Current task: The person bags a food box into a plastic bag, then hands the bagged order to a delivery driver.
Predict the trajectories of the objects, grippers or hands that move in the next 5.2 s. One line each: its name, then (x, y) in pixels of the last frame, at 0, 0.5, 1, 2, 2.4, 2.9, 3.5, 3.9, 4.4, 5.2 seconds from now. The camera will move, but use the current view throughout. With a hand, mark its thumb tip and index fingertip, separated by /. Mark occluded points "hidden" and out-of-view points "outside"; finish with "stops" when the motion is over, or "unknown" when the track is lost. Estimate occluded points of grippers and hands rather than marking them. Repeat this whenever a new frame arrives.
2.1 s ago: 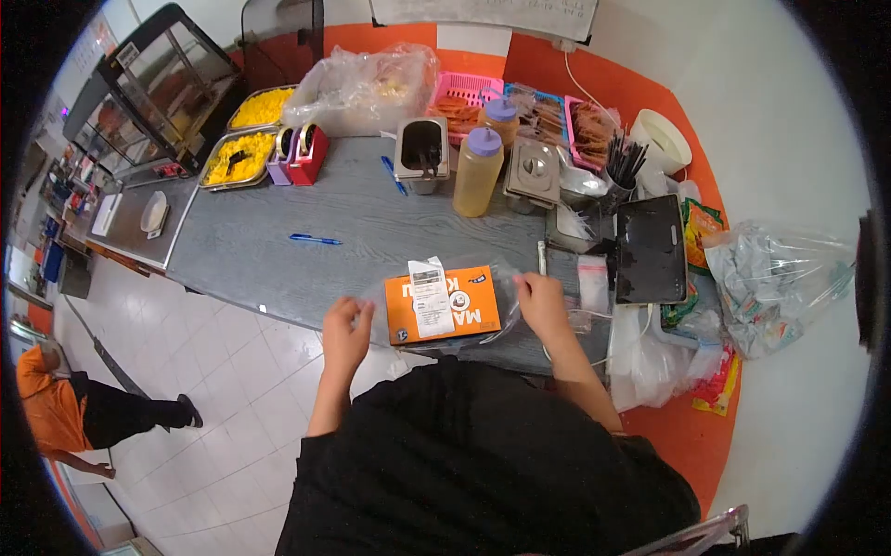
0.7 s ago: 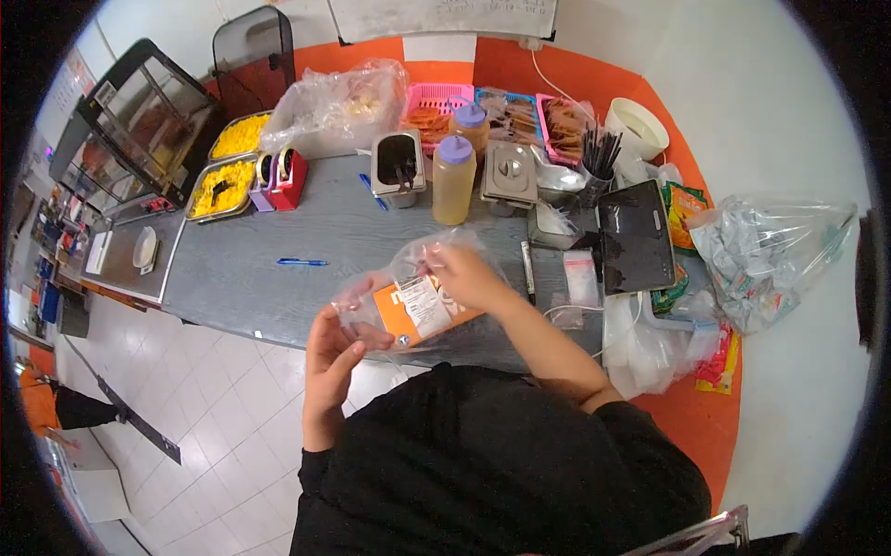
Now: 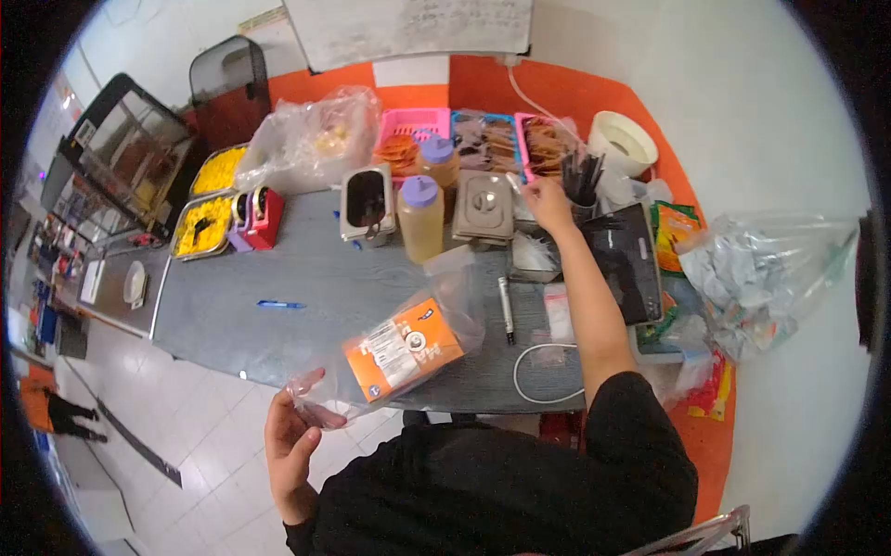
orange food box: (402, 349) (384, 378) (407, 342) (392, 361) (398, 365) (394, 366) (389, 371) (391, 370) stops
clear plastic bag: (406, 342) (387, 370) (411, 349) (389, 363) (394, 368) (401, 378) (373, 367) (378, 372) stops
left hand: (320, 430)/(309, 383) (333, 364)/(311, 329) (404, 327)/(395, 330) (377, 353)/(373, 357) (386, 371)/(373, 352) (383, 376)/(391, 362) (378, 353)/(381, 351) (380, 369)/(382, 361) (384, 374)/(385, 367) (385, 364)/(381, 362)
right hand: (524, 191)/(525, 193) (352, 342)/(354, 339) (404, 439)/(398, 402) (518, 251)/(516, 244) (522, 241)/(525, 234) (403, 345)/(400, 345) (392, 382)/(387, 377) (398, 355)/(390, 346) (398, 353)/(394, 349) (396, 358)/(393, 358)

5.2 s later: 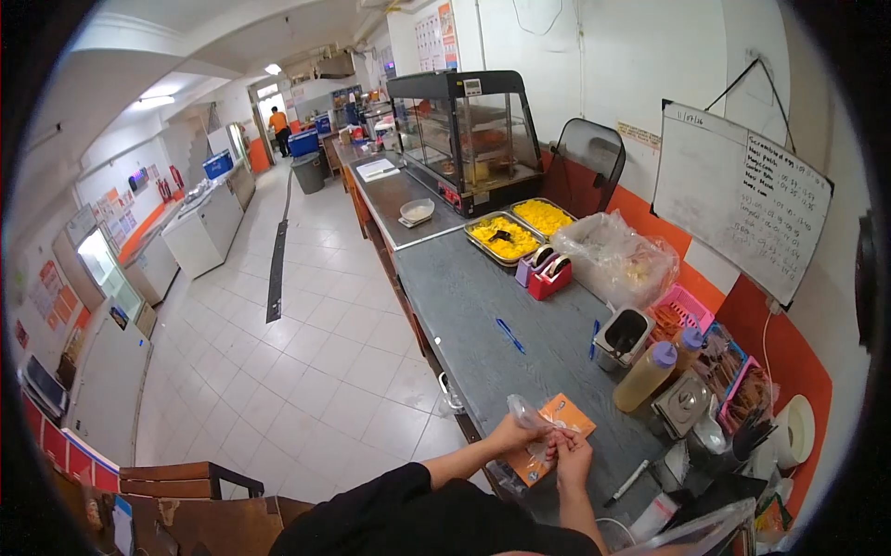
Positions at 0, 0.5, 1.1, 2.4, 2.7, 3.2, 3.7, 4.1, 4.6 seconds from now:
orange food box: (550, 438) (550, 436) (548, 438) (506, 414) (404, 374) (340, 396) (347, 379) (341, 387) (340, 389)
clear plastic bag: (540, 432) (540, 429) (535, 431) (504, 419) (403, 383) (335, 412) (344, 398) (341, 403) (342, 405)
left hand: (550, 429)/(546, 427) (550, 431)/(547, 429) (551, 433)/(547, 431) (481, 394)/(484, 396) (383, 359)/(381, 359) (319, 374)/(321, 376) (325, 363)/(327, 365) (316, 374)/(319, 373) (317, 376)/(321, 376)
right hand: (557, 434)/(554, 433) (561, 431)/(559, 430) (559, 433)/(557, 432) (524, 414)/(526, 416) (528, 347)/(527, 348) (547, 277)/(549, 281) (538, 280)/(540, 285) (545, 289)/(545, 291) (550, 273)/(566, 276)

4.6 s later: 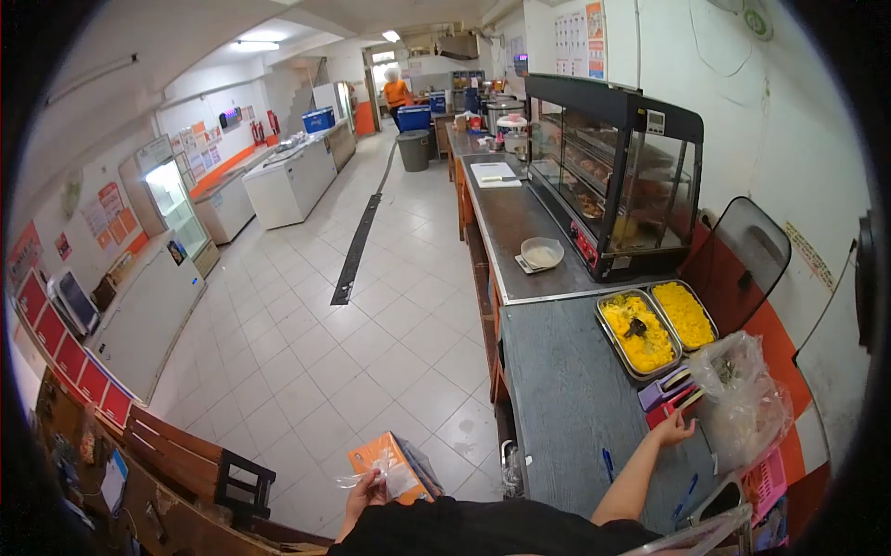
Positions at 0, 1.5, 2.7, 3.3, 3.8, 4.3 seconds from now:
orange food box: (391, 470) (304, 499) outside stops
clear plastic bag: (387, 474) (301, 503) outside stops
left hand: (366, 471)/(372, 471) (265, 507)/(267, 503) unknown
right hand: (679, 410)/(693, 418) (544, 384)/(570, 364) (252, 484)/(238, 454) (240, 504)/(225, 477) (292, 504)/(277, 476) (292, 517)/(270, 489)

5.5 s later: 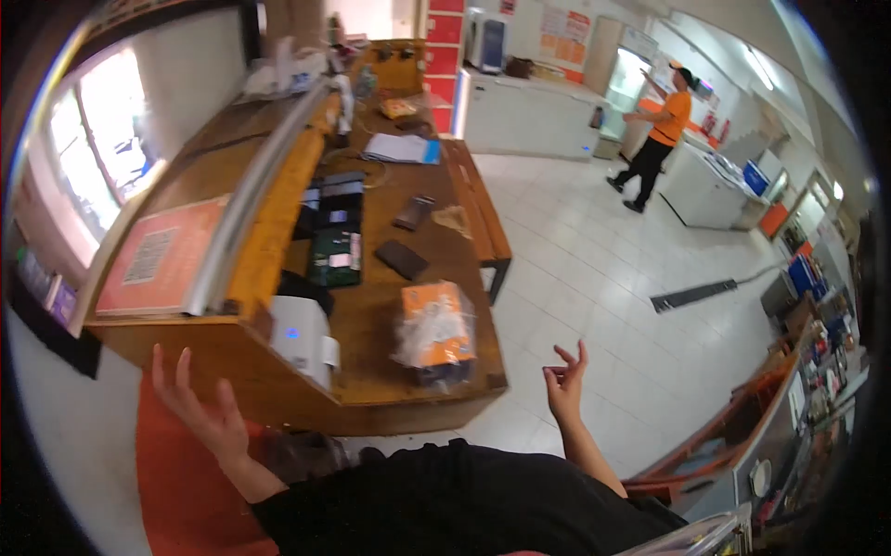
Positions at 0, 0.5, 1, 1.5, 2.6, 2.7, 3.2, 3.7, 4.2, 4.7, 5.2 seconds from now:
left hand: (220, 378)/(183, 350) (130, 324)/(114, 302) (125, 328)/(127, 318) (119, 329)/(124, 320) (123, 341)/(123, 322) (119, 348)/(119, 325) (144, 338)/(141, 313) (145, 343)/(145, 327) (111, 345)/(112, 331) (114, 323)/(120, 319) (115, 325)/(124, 317)
right hand: (548, 371)/(582, 341) (232, 272)/(246, 192) (191, 277)/(164, 193) (191, 281)/(163, 196) (244, 229)/(291, 143) (313, 238)/(367, 164) (430, 333)/(441, 275) (440, 321)/(462, 274) (425, 313)/(454, 270) (209, 269)/(219, 175) (200, 307)/(157, 224)

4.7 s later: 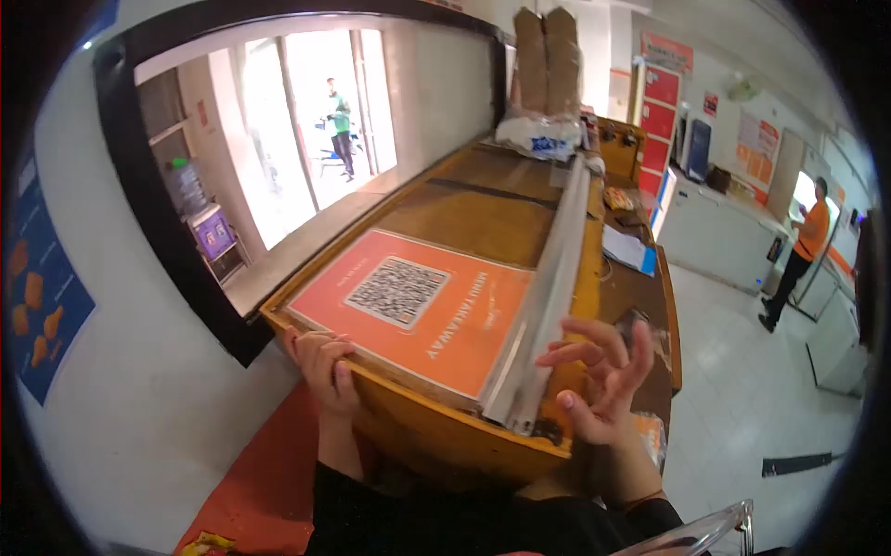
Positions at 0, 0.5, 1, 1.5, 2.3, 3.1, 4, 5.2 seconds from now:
left hand: (344, 360)/(346, 351) (347, 365)/(351, 350) (345, 364)/(351, 350) (342, 369)/(347, 353) (408, 328)/(410, 312) (419, 332)/(425, 311) (347, 360)/(350, 352) (346, 361)/(352, 350)
right hand: (564, 392)/(645, 314) (511, 412)/(516, 312) (512, 408)/(502, 329) (516, 401)/(501, 325) (531, 404)/(511, 333) (526, 410)/(506, 337) (379, 224)/(355, 153) (361, 230)/(338, 164)

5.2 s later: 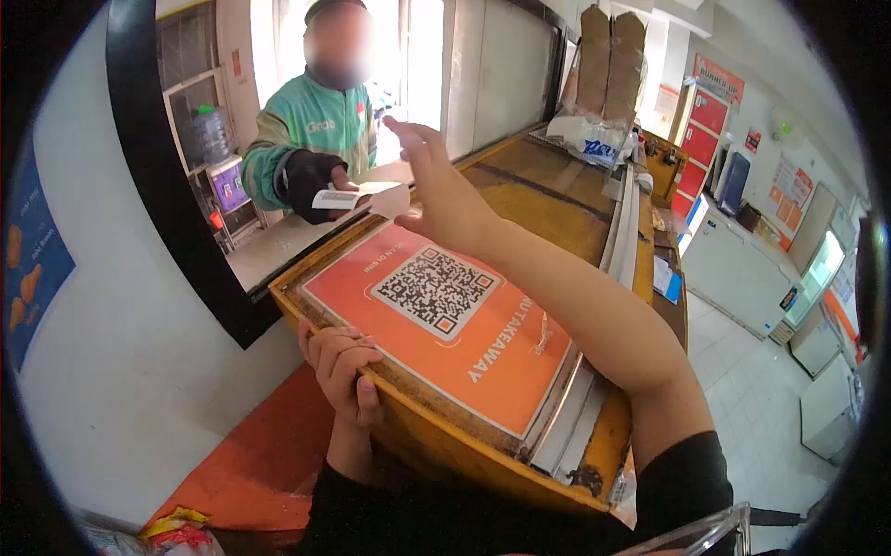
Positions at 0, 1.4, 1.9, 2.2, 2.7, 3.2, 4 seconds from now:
orange food box: (640, 482) (640, 482) (640, 482) (640, 482) (640, 482) (640, 482) (745, 428)
clear plastic bag: (640, 488) (640, 488) (640, 488) (640, 488) (640, 488) (640, 488) (744, 470)
long white paper receipt: (356, 199) (708, 511) (664, 493) (639, 492) (667, 495) (657, 497) (786, 414)
left hand: (371, 376)/(376, 358) (702, 518)/(700, 512) (650, 521)/(647, 523) (633, 526)/(628, 529) (630, 530)/(626, 534) (592, 522)/(577, 520) outside/(733, 488)
right hand: (404, 212)/(392, 127) (724, 522)/(755, 497) (671, 447)/(688, 427) (641, 444)/(643, 430) (645, 536)/(651, 519) (628, 533)/(648, 513) (726, 509)/(793, 431)

